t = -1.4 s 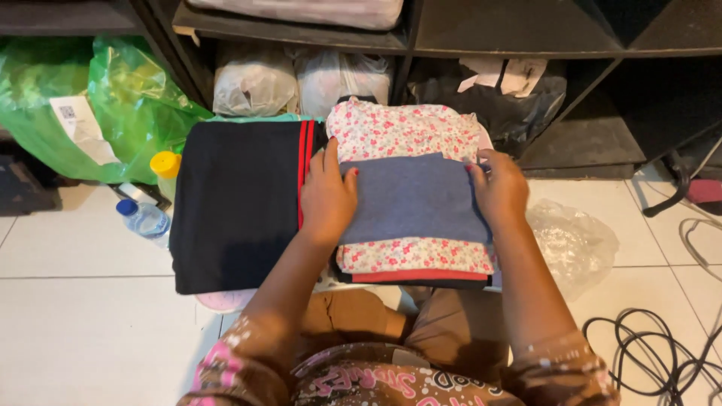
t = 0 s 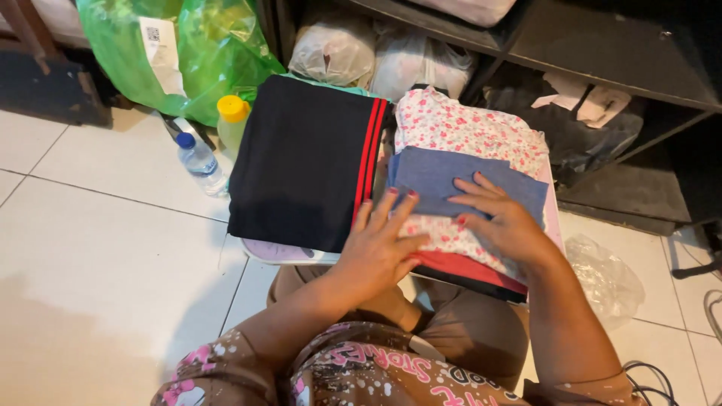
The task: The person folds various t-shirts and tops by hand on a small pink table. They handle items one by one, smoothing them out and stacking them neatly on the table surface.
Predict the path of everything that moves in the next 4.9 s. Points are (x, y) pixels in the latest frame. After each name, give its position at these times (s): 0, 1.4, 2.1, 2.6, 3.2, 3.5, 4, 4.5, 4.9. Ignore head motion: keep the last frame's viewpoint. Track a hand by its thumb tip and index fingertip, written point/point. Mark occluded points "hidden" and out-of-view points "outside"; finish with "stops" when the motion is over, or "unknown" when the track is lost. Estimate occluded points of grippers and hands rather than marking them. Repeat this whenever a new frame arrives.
slate blue shirt: (463, 189) (550, 146) (312, 118) stops
white and pink floral top: (468, 133) (468, 133) (468, 133) (468, 133) (468, 133) (465, 183) (483, 184) (481, 189) (470, 181)
left hand: (416, 262)/(422, 231) (408, 247)/(402, 195) (416, 280)/(434, 252) (387, 223)/(376, 172) (414, 275)/(436, 241) (421, 259)/(428, 247) (425, 221)/(443, 217) (436, 145)/(432, 133) (464, 177)/(469, 140)
right hand: (457, 226)/(451, 200) (583, 147)/(582, 124) (327, 168)/(325, 133) (479, 241)/(472, 204) (499, 286)/(497, 239) (518, 280)/(516, 254) (585, 256)/(581, 252) (568, 172)/(570, 172) (495, 171)/(503, 147)

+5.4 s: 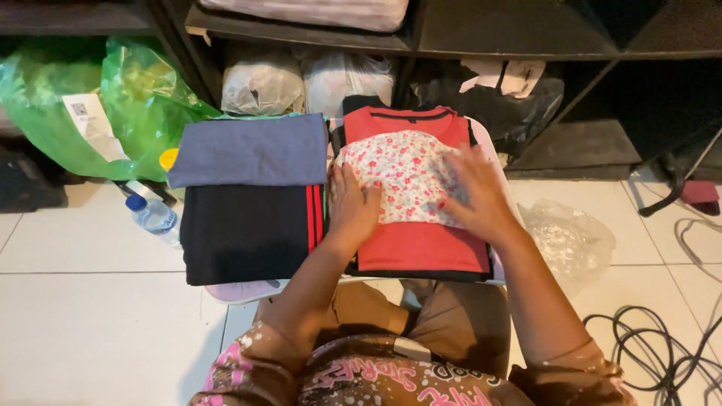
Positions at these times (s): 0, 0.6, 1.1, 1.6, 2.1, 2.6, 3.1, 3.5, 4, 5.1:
white and pink floral top: (404, 177) (433, 102) (227, 230) (242, 230) stops
red t-shirt: (415, 239) (415, 239) (415, 239) (415, 239) (415, 185) (430, 174) (426, 192) (415, 198) (412, 186) (237, 153)
left hand: (378, 189)/(348, 169) (420, 282)/(420, 232) (435, 259)/(430, 231) (406, 283)/(410, 231) (368, 258)/(375, 246) (380, 221)/(389, 216) (373, 149)/(368, 135) (403, 193)/(396, 166) (324, 202)/(301, 167) (244, 192)/(227, 164)
right hand: (441, 194)/(456, 158) (466, 103)/(442, 81) (255, 252)/(243, 217) (416, 247)/(407, 206) (469, 279)/(460, 240) (533, 229)/(534, 221) (481, 151)/(488, 142) (423, 197)/(424, 166) (414, 227)/(407, 189) (308, 206)/(297, 173)

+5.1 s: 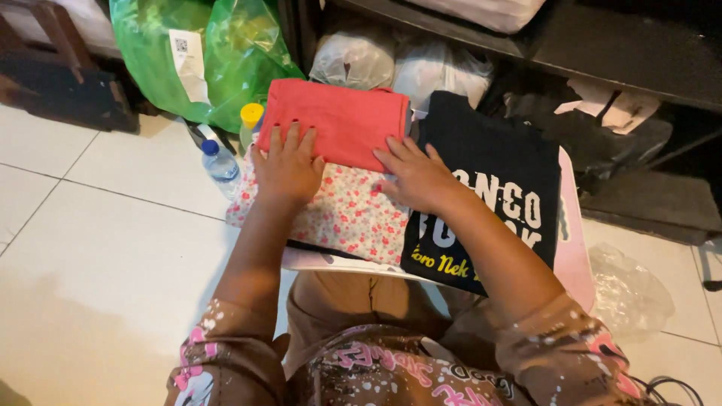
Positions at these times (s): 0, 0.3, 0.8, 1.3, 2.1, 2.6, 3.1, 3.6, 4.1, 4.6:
black Konco lettered t-shirt: (491, 186) (491, 186) (501, 200) (538, 216) (493, 191) (503, 185) (593, 151) (324, 196) stops
left hand: (328, 163)/(317, 133) (425, 262)/(433, 212) (428, 244)/(437, 227) (445, 254)/(462, 247) (474, 167)/(474, 139) (484, 179)/(462, 148) (406, 278)/(403, 243) (280, 182)/(256, 149) (338, 189)/(321, 152) (431, 274)/(453, 233)
right hand: (383, 190)/(378, 156) (510, 263)/(510, 226) (542, 289)/(539, 278) (656, 322)/(654, 305) (514, 178)/(524, 157) (509, 208)/(531, 174) (629, 151)/(593, 128) (327, 220)/(323, 178) (403, 247)/(398, 208) (517, 271)/(530, 231)

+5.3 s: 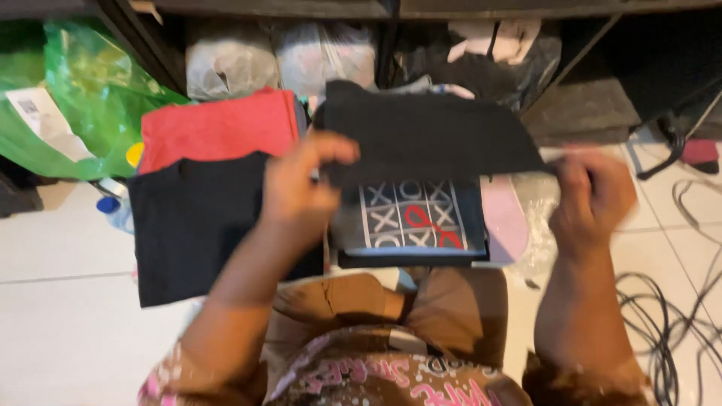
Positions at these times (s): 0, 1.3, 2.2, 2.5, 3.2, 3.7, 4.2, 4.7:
plain black t-shirt: (426, 135) (397, 158) (229, 26) (204, 147) (208, 137) stops
dark gray tic-tac-toe t-shirt: (408, 214) (408, 214) (408, 214) (408, 214) (408, 214) (406, 191) (409, 181) (404, 190)
left hand: (335, 183)/(349, 159) (375, 154)/(361, 137) (294, 211)/(257, 174) (197, 176)/(183, 165) (358, 265)/(358, 237) (358, 250)/(369, 236) (357, 149)/(346, 120) (383, 175)/(364, 154)
right hand: (564, 171)/(561, 162) (412, 161)/(414, 138) (294, 82)/(293, 71) (231, 173)/(217, 147) (446, 265)/(437, 231) (526, 235)/(519, 221) (462, 139)/(471, 133) (421, 179)/(430, 152)

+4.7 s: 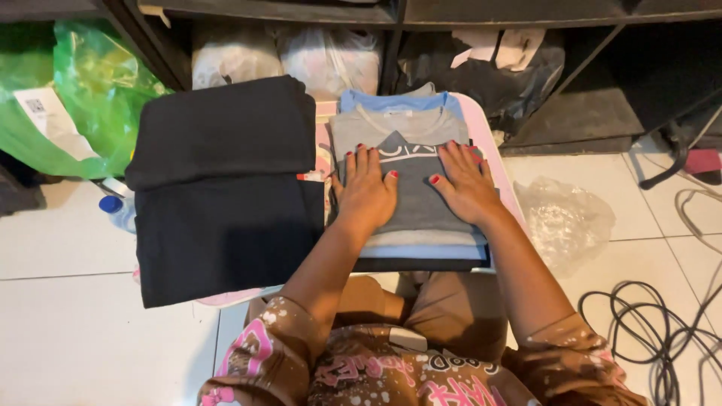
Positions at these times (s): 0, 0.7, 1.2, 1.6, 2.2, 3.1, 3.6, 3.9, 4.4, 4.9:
dark gray tic-tac-toe t-shirt: (415, 186) (409, 184) (477, 122) (412, 76) (219, 223) (218, 230) stops
light gray HOPE t-shirt: (400, 126) (400, 126) (400, 126) (400, 126) (400, 126) (402, 171) (432, 201) (419, 194) (415, 193) (425, 177)
left hand: (393, 170)/(374, 148) (388, 199)/(365, 172) (407, 256)/(398, 212) (409, 270)/(411, 229) (397, 262)/(384, 217) (374, 203)/(376, 200) (371, 204)/(378, 187) (367, 162)/(363, 143) (395, 181)/(391, 156) (347, 204)/(324, 158)
right hand: (432, 174)/(441, 148) (426, 208)/(427, 166) (518, 133)/(487, 122) (414, 133)/(426, 97) (219, 231)/(209, 185) (478, 229)/(472, 215) (544, 201)/(545, 192) (472, 171)/(476, 167) (431, 192)/(436, 162) (443, 194)/(436, 167)

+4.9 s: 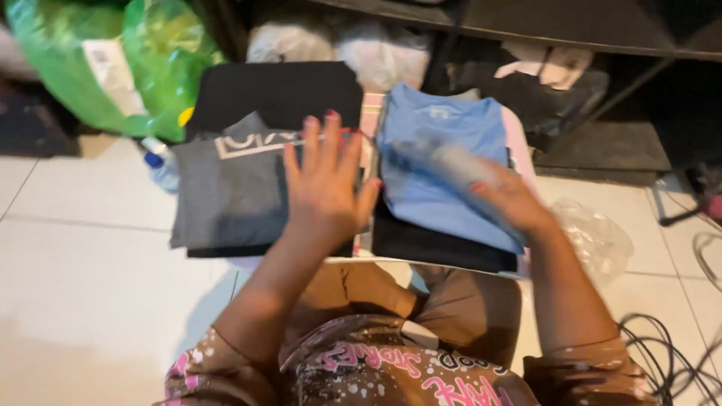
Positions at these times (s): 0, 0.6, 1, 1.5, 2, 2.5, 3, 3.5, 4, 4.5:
light gray HOPE t-shirt: (457, 175) (257, 61) (277, 102) stops
light blue t-shirt: (446, 152) (446, 152) (446, 152) (467, 155) (477, 197) (477, 188) (459, 181) (537, 131) (266, 87) (275, 86)
left hand: (384, 189)/(370, 141) (350, 200)/(327, 155) (384, 228)/(373, 185) (408, 195)/(403, 201) (409, 237)/(418, 221) (439, 145)/(425, 110) (428, 172)/(410, 148) (442, 246)/(433, 201) (444, 244)/(433, 207) (425, 263)/(432, 232)
right hand: (472, 194)/(468, 167) (299, 101)/(297, 47) (409, 185)/(404, 155) (506, 230)/(507, 224) (563, 263)/(565, 251) (508, 168)/(527, 154) (475, 195)/(488, 166) (573, 126)/(552, 114) (267, 125)/(266, 78) (448, 265)/(443, 216)

